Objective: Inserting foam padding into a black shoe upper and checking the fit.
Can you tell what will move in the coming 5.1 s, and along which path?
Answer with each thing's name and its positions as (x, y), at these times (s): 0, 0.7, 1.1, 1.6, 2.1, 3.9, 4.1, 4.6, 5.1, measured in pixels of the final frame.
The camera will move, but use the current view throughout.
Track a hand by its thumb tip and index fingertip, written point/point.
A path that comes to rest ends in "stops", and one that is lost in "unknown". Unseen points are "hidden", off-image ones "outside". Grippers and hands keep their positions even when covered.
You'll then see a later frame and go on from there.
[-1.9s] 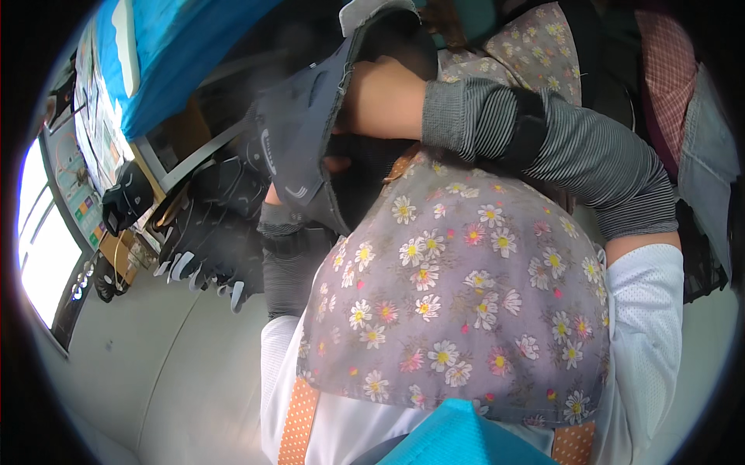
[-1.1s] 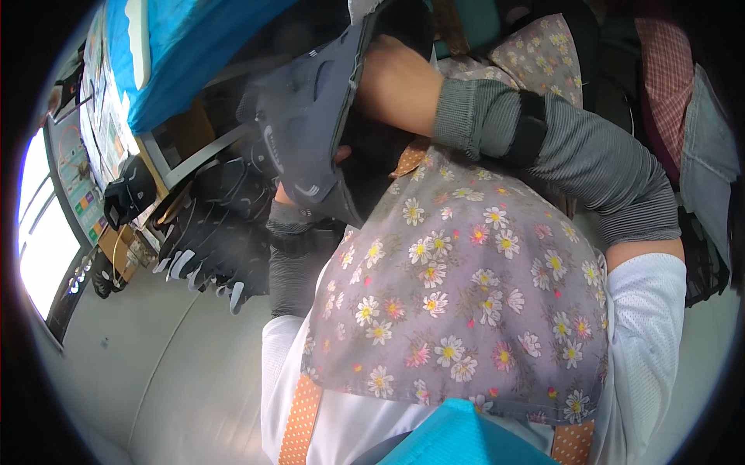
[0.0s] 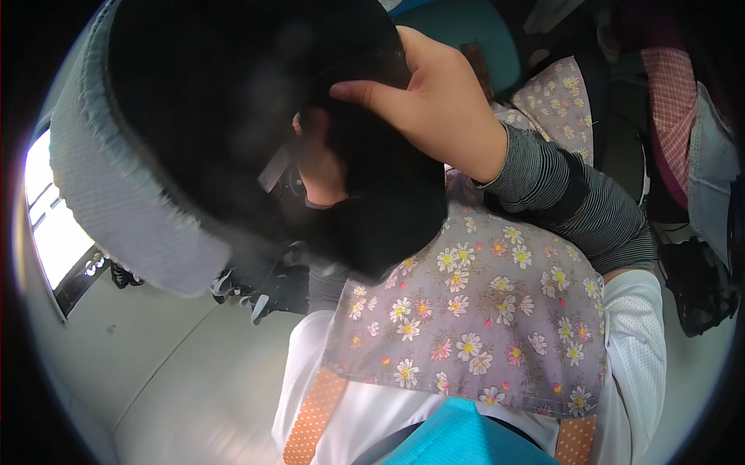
black shoe upper with white trim: (256, 139) (284, 130) (283, 110) (240, 167) (229, 221) (603, 180) (597, 246) (569, 247) (605, 236)
left hand: (301, 108)/(312, 81) (333, 120)/(340, 98) (346, 103)/(340, 95) (318, 102)/(301, 80) (290, 100)/(315, 74) (497, 159)/(437, 138) (494, 178)/(449, 142) (490, 173)/(483, 160) (500, 194)/(474, 152)
right hand: (341, 87)/(352, 64) (334, 20)/(373, 6) (362, 60)/(388, 13) (354, 85)/(382, 71) (364, 114)/(383, 97) (529, 89)/(526, 74) (535, 105)/(532, 83) (533, 128)/(523, 91) (536, 121)/(518, 69)

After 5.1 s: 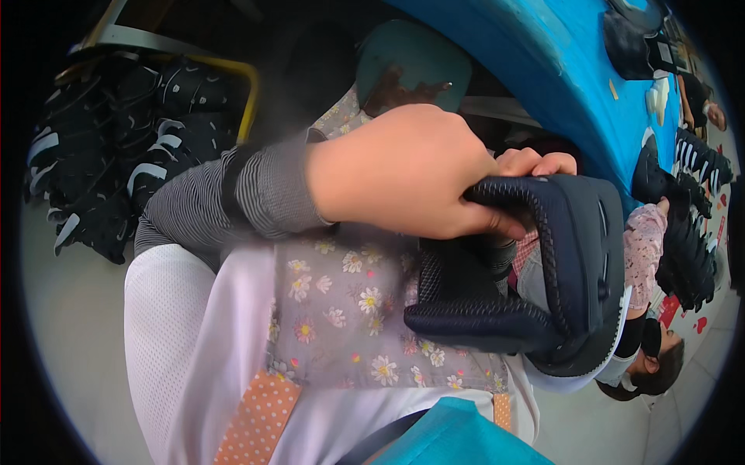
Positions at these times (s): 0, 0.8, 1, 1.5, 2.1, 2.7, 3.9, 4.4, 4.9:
black shoe upper with white trim: (547, 279) (553, 258) (533, 267) (539, 214) (502, 258) (500, 245) (501, 279) (506, 272) (511, 299)
left hand: (492, 229)/(470, 187) (494, 187)/(467, 158) (482, 175)/(483, 154) (502, 155)/(501, 133) (456, 210)/(420, 183) (441, 204)/(433, 185) (452, 237)/(430, 218) (442, 237)/(420, 215) (469, 280)/(462, 263)
right hand: (529, 201)/(535, 168) (519, 200)/(524, 149) (516, 203)/(526, 155) (559, 100)/(584, 79) (520, 144)/(517, 139) (490, 151)/(500, 144) (494, 196)/(476, 180) (468, 234)/(491, 154) (464, 218)/(484, 142)

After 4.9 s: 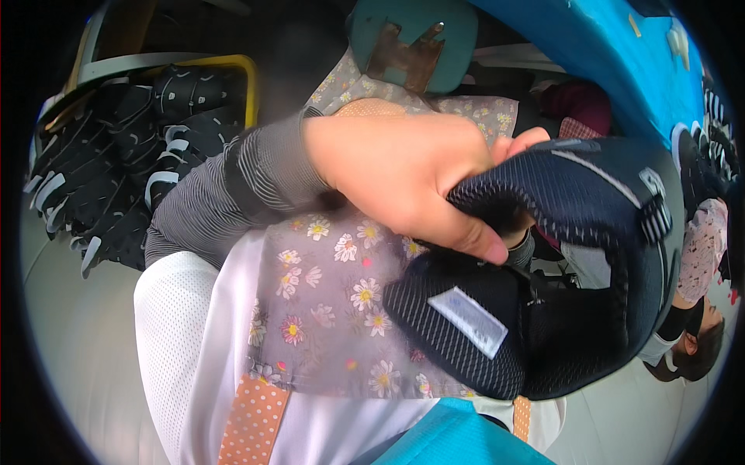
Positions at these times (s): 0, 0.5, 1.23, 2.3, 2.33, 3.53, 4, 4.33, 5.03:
black shoe upper with white trim: (547, 273) (551, 251) (555, 192) (534, 194) (533, 190) (549, 200) (545, 198) (542, 193) (429, 25)
left hand: (490, 254)/(483, 232) (476, 242)/(484, 212) (512, 176)/(453, 182) (469, 145)/(451, 130) (467, 141)/(448, 126) (490, 133)/(502, 92) (494, 81)/(518, 48) (501, 92)/(518, 27) outside
right hand: (480, 175)/(496, 85) (473, 150)/(476, 93) (555, 79)/(578, 55) (595, 113)/(599, 73) (581, 117)/(589, 77) (511, 102)/(510, 86) (511, 89)/(512, 75) (509, 78)/(512, 65) (463, 37)/(511, 4)

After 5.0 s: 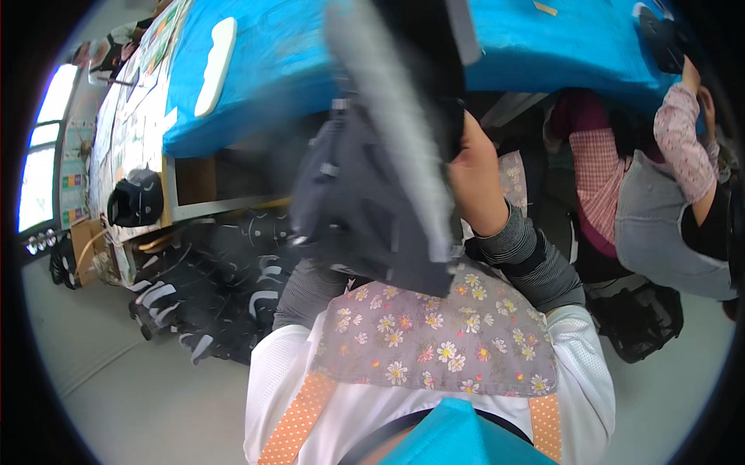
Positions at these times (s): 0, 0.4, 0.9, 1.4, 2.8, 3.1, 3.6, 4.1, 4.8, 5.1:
black shoe upper with white trim: (384, 157) (279, 142) (286, 131) (285, 120) (278, 160) (272, 142) (251, 159) (232, 181) (235, 220) (237, 199)
left hand: (354, 128)/(378, 107) (337, 129)/(350, 114) (312, 129)/(343, 97) (298, 117)/(326, 92) (313, 143)/(336, 126) (303, 135)/(320, 113) (315, 147)/(315, 125) (295, 134)/(292, 110) (284, 128)/(304, 115) (287, 125)/(314, 112)
right hand: (406, 152)/(423, 106) (400, 134)/(415, 114) (385, 136)/(401, 118) (382, 134)/(402, 121) (386, 147)/(404, 127) (370, 159)/(398, 118) (378, 144)/(397, 130) (374, 148)/(378, 140) (369, 176)/(382, 149) (374, 144)/(382, 144)

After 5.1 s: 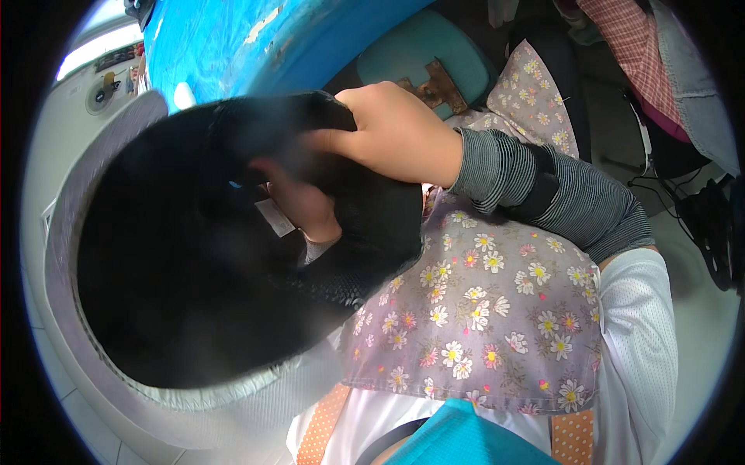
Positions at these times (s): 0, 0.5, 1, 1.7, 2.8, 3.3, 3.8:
black shoe upper with white trim: (233, 250) (325, 274) (436, 114) (521, 115) (502, 123) (529, 121) (542, 96)
left hand: (247, 163)/(273, 128) (295, 147)/(311, 128) (353, 131)/(361, 125) (448, 162)/(430, 195) (438, 158)/(418, 167) (449, 164)/(434, 157) (462, 168)/(448, 151)
right hand: (308, 144)/(334, 127) (325, 133)/(341, 103) (343, 66)/(327, 80) (405, 11)/(398, 26) (433, 6)/(407, 46) outside/(417, 29) (487, 31)/(447, 38)

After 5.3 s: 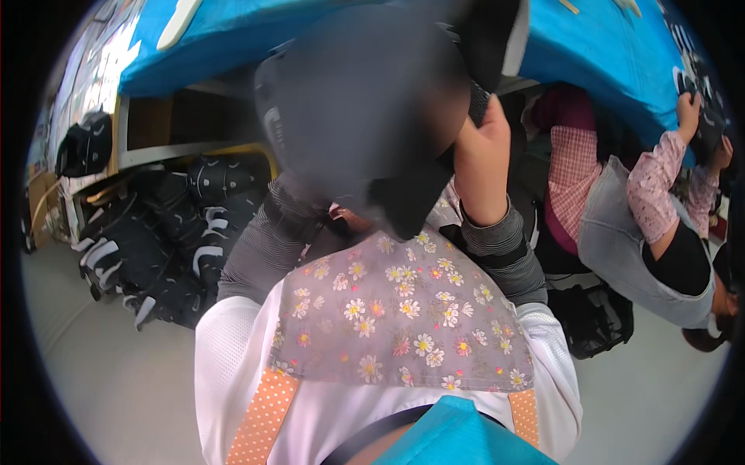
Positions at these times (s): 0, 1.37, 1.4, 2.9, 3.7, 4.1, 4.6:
black shoe upper with white trim: (378, 110) (319, 77) (320, 77) (327, 53) (328, 73) (341, 101) (318, 53)
left hand: (348, 91)/(358, 67) (324, 66)/(343, 51) (320, 66)/(343, 51) (342, 68)/(360, 63) (317, 54)/(326, 47) (349, 101)/(372, 109) (325, 43)/(351, 39)
right hand: (439, 95)/(445, 80) (413, 92)/(427, 65) (412, 93)/(425, 65) (460, 58)/(442, 65) (424, 73)/(462, 51) (452, 61)/(513, 36) (394, 116)/(400, 85)

